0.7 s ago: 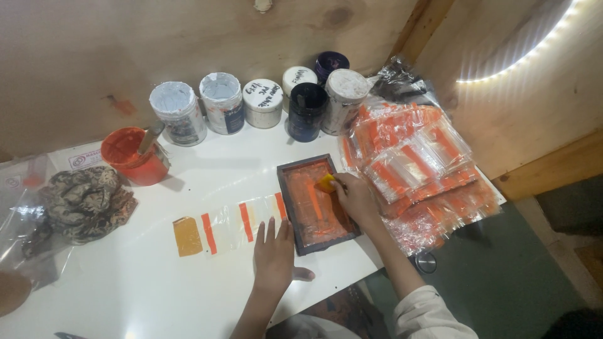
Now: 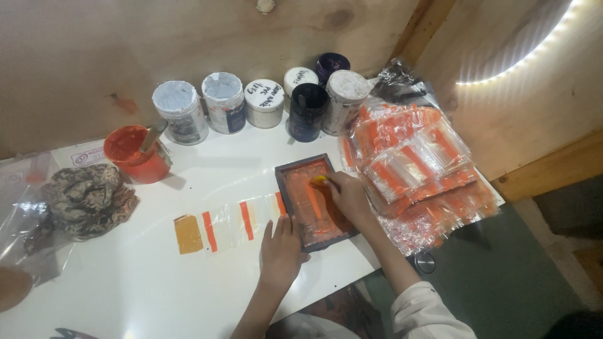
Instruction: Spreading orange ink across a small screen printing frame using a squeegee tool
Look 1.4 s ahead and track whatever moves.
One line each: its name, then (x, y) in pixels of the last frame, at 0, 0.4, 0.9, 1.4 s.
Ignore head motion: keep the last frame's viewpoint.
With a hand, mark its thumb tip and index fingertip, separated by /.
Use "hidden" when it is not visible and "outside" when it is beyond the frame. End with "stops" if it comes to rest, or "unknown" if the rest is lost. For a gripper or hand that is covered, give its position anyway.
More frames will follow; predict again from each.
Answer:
left hand: (308, 255)/(296, 220) (305, 251)/(296, 219) (318, 247)/(297, 212) (308, 252)/(295, 210)
right hand: (329, 182)/(325, 175) (333, 183)/(328, 177) (333, 184)/(329, 180) (315, 190)/(315, 184)

